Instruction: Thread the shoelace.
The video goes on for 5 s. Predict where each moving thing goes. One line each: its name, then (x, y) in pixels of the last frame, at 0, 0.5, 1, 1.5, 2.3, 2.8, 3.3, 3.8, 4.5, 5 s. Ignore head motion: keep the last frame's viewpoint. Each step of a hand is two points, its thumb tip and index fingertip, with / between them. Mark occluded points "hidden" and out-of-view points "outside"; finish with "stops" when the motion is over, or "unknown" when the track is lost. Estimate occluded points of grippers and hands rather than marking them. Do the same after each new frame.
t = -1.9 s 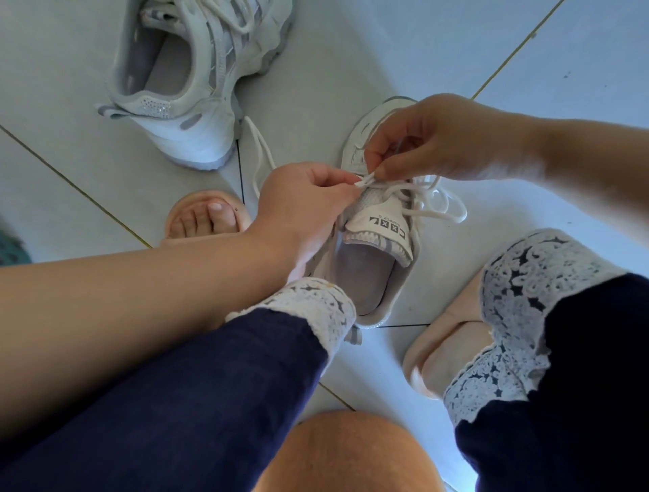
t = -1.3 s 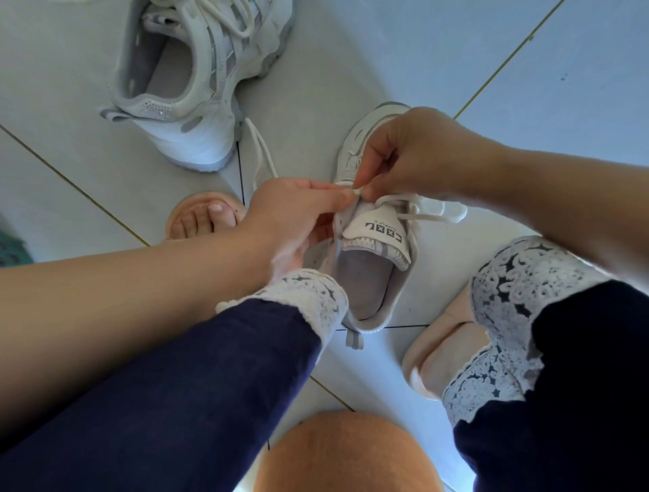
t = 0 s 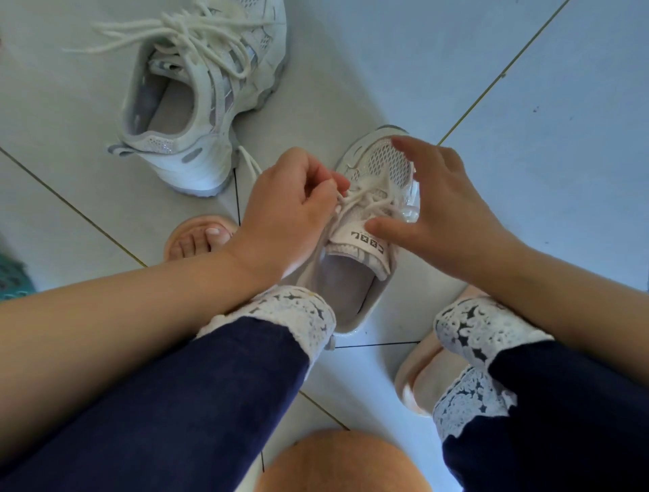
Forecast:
white sneaker with COOL tongue label: (362, 231) (367, 230) (404, 201) (404, 200) (400, 206) (406, 181) (409, 182) (399, 203) (407, 217) (407, 217)
white shoelace: (355, 196) (360, 198) (376, 178) (383, 175) (378, 188) (372, 159) (390, 155) (377, 183) (425, 168) (369, 170)
left hand: (327, 184)/(332, 185) (310, 173)/(323, 174) (325, 206)/(319, 215) (386, 226)/(364, 212) (361, 249)/(355, 251) (308, 176)/(276, 174) (371, 177)/(362, 195) (359, 205)/(347, 235) (422, 195)/(418, 214) (391, 81)/(404, 143)
right hand: (364, 226)/(386, 136) (366, 245)/(406, 182) (438, 179)/(482, 119) (435, 177)/(469, 125) (431, 179)/(463, 125) (450, 162)/(457, 161) (446, 166)/(455, 167) (433, 183)/(438, 184) (438, 102)/(412, 130) (353, 194)/(345, 223)

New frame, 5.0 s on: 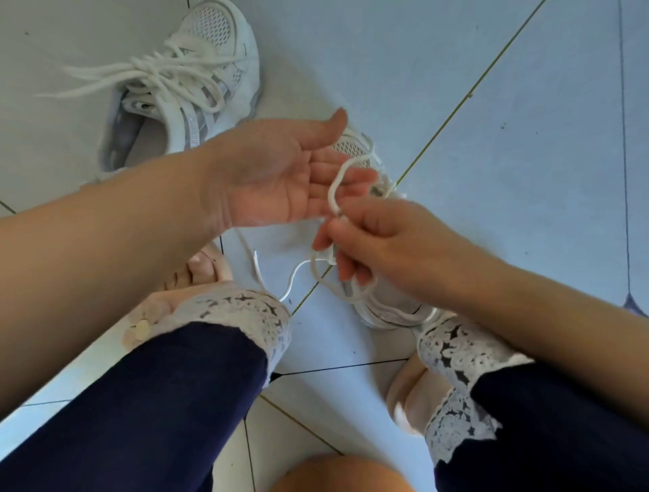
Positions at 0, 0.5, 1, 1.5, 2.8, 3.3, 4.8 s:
white sneaker with COOL tongue label: (377, 191) (377, 191) (372, 229) stops
white shoelace: (336, 198) (337, 225) (345, 239) (351, 236) (372, 233) (371, 236) (363, 239)
left hand: (352, 114)/(372, 168) (353, 166)/(361, 196) (358, 210)/(358, 198) (364, 211)/(367, 205) (367, 215)/(372, 197) (374, 215)/(381, 212) (372, 214)/(380, 199)
right hand: (322, 221)/(315, 250) (331, 284)/(332, 287) (375, 215)/(371, 208) (375, 216)/(380, 217) (383, 221)/(383, 204) (385, 222)/(380, 210) (386, 225)/(382, 203)

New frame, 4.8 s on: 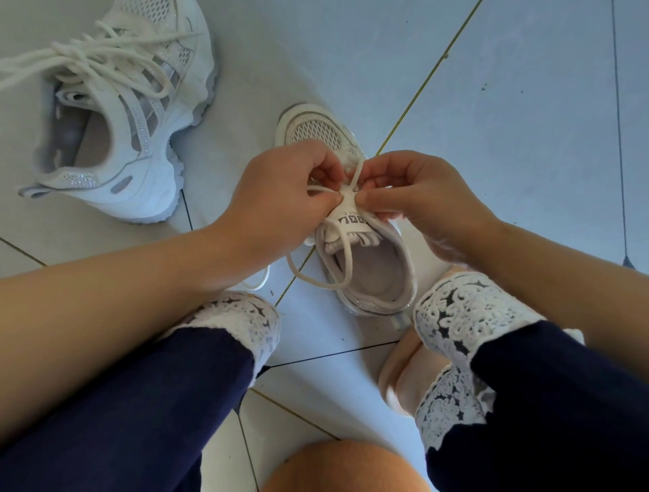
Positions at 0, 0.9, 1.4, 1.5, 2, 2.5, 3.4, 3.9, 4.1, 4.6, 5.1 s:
white sneaker with COOL tongue label: (346, 211) (345, 211) (347, 210) (345, 210) (345, 209) (348, 208) (349, 209) (350, 213) (348, 222) stops
white shoelace: (333, 223) (310, 198) (307, 212) (302, 217) (298, 220) (301, 220) (304, 216) (305, 219) (306, 226) stops
left hand: (341, 195)/(347, 178) (339, 95)/(351, 113) (356, 152)/(357, 156) (350, 152)/(356, 148) (352, 153)/(355, 151) (353, 153)/(359, 154) (349, 152)/(361, 147) (359, 164)/(366, 157) (360, 178)/(371, 167) (361, 181)/(372, 175) (358, 180)/(370, 168)
right hand: (358, 205)/(351, 182) (348, 201)/(362, 182) (378, 176)/(359, 163) (376, 176)/(356, 164) (351, 167)/(355, 170) (357, 171)/(357, 170) (362, 173)/(363, 171) (373, 176)/(364, 174) (371, 195)/(366, 182) (364, 197)/(370, 177) (370, 201)/(375, 178)

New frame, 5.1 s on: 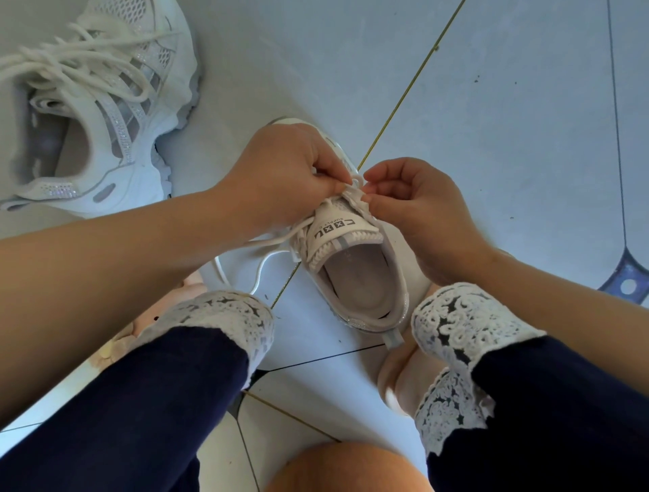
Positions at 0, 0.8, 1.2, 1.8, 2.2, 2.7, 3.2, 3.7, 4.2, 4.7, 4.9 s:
white sneaker with COOL tongue label: (339, 226) (341, 227) (341, 232) (342, 240) (338, 248) (346, 247) (359, 227) (358, 228) (359, 228) (358, 231) (357, 234)
white shoelace: (296, 229) (295, 230) (295, 237) (297, 244) (297, 250) (302, 254) (321, 242) stops
left hand: (347, 181)/(360, 169) (347, 183)/(361, 170) (349, 190)/(363, 182) (357, 191)/(360, 189) (355, 209)/(366, 205) (358, 204)/(360, 210) (354, 179)/(355, 181) (346, 177)/(354, 164) (342, 172)/(348, 166) (345, 184)/(356, 180) (349, 189)/(356, 187)
right hand: (361, 203)/(364, 179) (359, 205)/(368, 183) (358, 209)/(366, 190) (359, 213)/(367, 197) (354, 223)/(351, 206) (369, 208)/(347, 199) (366, 189)/(356, 179) (355, 184)/(357, 188) (357, 186)/(364, 184) (357, 188)/(361, 186) (356, 194)/(359, 192)

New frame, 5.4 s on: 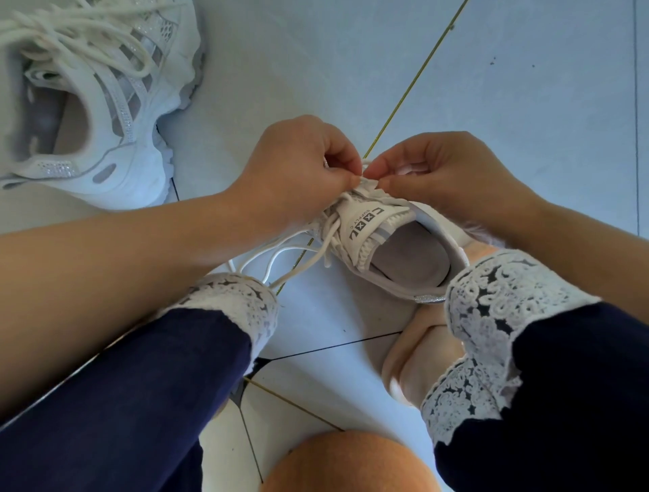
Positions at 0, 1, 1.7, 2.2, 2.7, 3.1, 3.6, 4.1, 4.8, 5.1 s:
left hand: (358, 175)/(366, 174) (352, 183)/(360, 178) (343, 183)/(349, 180) (356, 179)/(359, 178) (356, 183)/(358, 177) (356, 179)/(356, 176) (353, 180)/(353, 177) stops
right hand: (374, 186)/(364, 173) (368, 190)/(367, 176) (347, 209)/(353, 191) (368, 182)/(369, 171) (370, 188)/(368, 171) (374, 185)/(375, 174) (379, 184)/(368, 170) (377, 186)/(364, 169) stops

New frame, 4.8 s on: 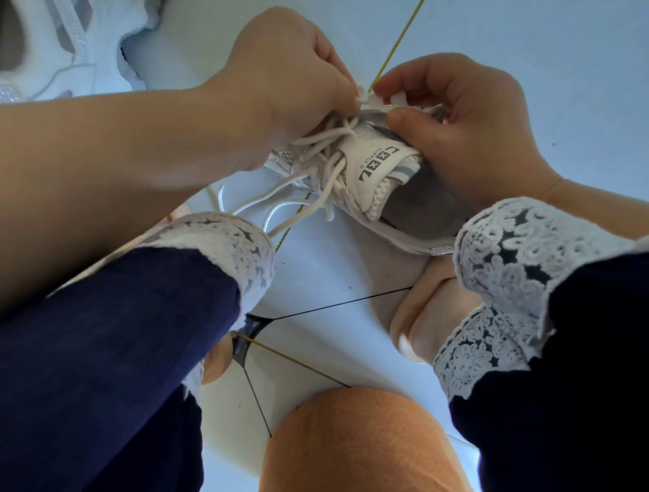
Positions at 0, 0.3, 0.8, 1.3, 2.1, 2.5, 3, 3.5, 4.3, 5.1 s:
white sneaker with COOL tongue label: (373, 166) (373, 166) (373, 165) (372, 165) (371, 170) (370, 170) (368, 173) (367, 173) (365, 179) (364, 181)
white shoelace: (330, 169) (329, 169) (330, 168) (329, 168) (328, 173) (326, 174) (326, 177) (325, 177) (322, 183) (322, 184)
left hand: (354, 109)/(355, 103) (354, 105)/(357, 97) (358, 104)/(359, 97) (361, 101)/(360, 93) (362, 106)/(356, 102) (360, 106)/(355, 104) (353, 115)/(355, 109) (352, 118)/(355, 107) (359, 126)/(365, 120) (351, 119)/(352, 109)
right hand: (385, 108)/(372, 78) (385, 113)/(377, 82) (384, 118)/(382, 87) (385, 112)/(376, 85) (355, 105)/(368, 114) (344, 109)/(353, 113) (363, 108)/(361, 109) (355, 109)/(366, 122) (351, 132)/(361, 129) (358, 118)/(362, 126)

